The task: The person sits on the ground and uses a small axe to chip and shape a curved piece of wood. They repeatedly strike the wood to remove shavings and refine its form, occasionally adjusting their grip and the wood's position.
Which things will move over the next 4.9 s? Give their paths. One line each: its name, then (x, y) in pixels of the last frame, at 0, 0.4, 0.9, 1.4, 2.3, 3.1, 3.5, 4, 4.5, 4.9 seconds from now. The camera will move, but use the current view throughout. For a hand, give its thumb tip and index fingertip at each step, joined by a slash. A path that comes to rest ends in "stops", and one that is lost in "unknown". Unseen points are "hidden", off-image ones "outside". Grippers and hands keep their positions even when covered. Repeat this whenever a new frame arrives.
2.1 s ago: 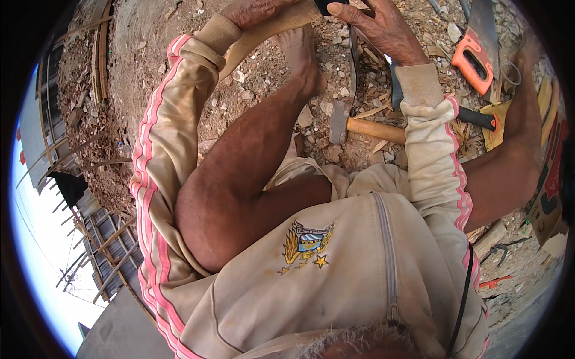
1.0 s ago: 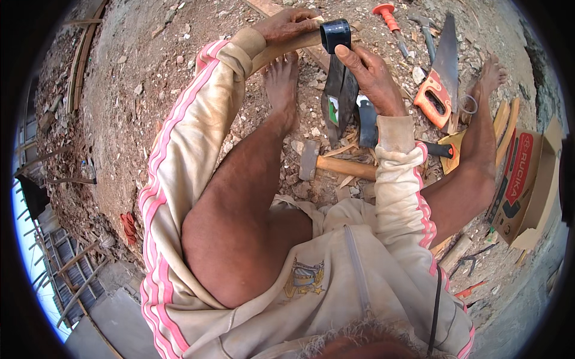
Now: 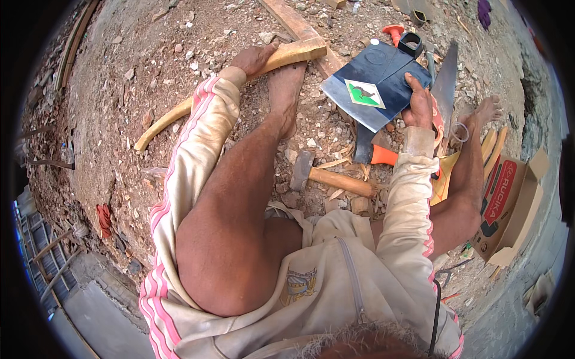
curved wooden handle: (270, 63) (233, 89) (245, 74) (261, 81) (304, 71) (297, 55) (317, 49) (303, 85) (285, 104) (286, 106)
dark hoe blade with green sticker: (376, 81) (380, 42) (374, 44) stops
small axe with orange and black handle: (385, 156) (385, 156) (385, 156) (385, 156) (381, 170) (416, 151) (464, 174) (442, 170) (400, 141) (392, 132)
left hand: (279, 50)/(269, 55) (272, 76)/(272, 79) (280, 47)/(280, 68) (295, 73)/(288, 72) (313, 83)/(308, 62) (310, 67)/(296, 47) (329, 67)/(312, 43) (314, 102)/(300, 78) (294, 110)/(270, 105) (291, 111)/(269, 110)
right hand: (406, 75)/(403, 70) (397, 50)/(396, 48) (385, 75)/(383, 78) (421, 194)/(428, 179) (378, 176)/(384, 166) (411, 137)/(411, 139) (474, 162)/(469, 154) (449, 154)/(446, 148) (395, 129)/(394, 129) (380, 124)/(384, 125)

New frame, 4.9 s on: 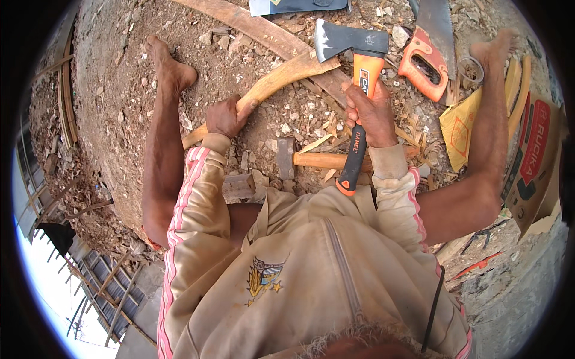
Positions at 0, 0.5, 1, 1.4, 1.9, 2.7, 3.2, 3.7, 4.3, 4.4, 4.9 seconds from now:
curved wooden handle: (252, 97) (254, 98) (247, 93) (315, 76) outside (121, 70) (132, 68) (137, 73) (139, 91) stops
small axe with orange and black handle: (364, 92) (389, 88) (371, 92) (495, 139) (549, 176) (339, 67) (336, 62) (330, 65) (334, 62) (338, 62) (325, 67)
left hand: (256, 101)/(239, 106) (255, 101)/(238, 100) (228, 100)/(241, 96) (328, 74)/(340, 60) (480, 32)/(470, 8) (190, 33)/(179, 39) (192, 27)/(180, 33) (189, 32)/(184, 35) (195, 47)/(191, 50) (194, 46)/(192, 49) (203, 43)/(190, 46)
right hand: (348, 86)/(356, 85) (371, 78)/(377, 80) (355, 86)/(362, 82) (480, 122)/(486, 120) (549, 149)/(551, 152) (325, 79)/(339, 62) (315, 72)/(329, 57) (311, 75)/(324, 57) (317, 74)/(330, 60) (311, 68)/(328, 52) (322, 79)/(329, 63)

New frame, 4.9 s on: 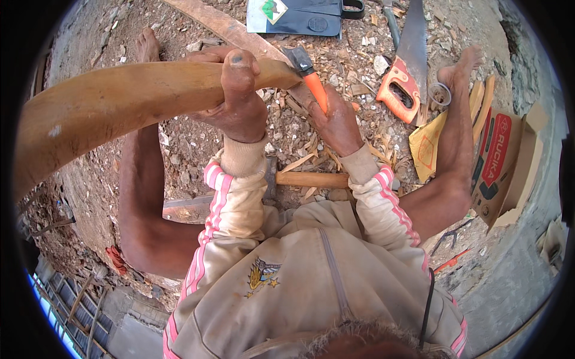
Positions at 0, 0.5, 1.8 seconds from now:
curved wooden handle: (144, 92) (158, 124) (155, 134)
small axe with orange and black handle: (317, 92) (340, 82) (319, 89)
left hand: (232, 51)/(214, 51) (235, 67)/(220, 74) (245, 80)/(209, 86)
right hand: (313, 103)/(320, 89) (317, 90)/(326, 81) (316, 100)/(319, 85)

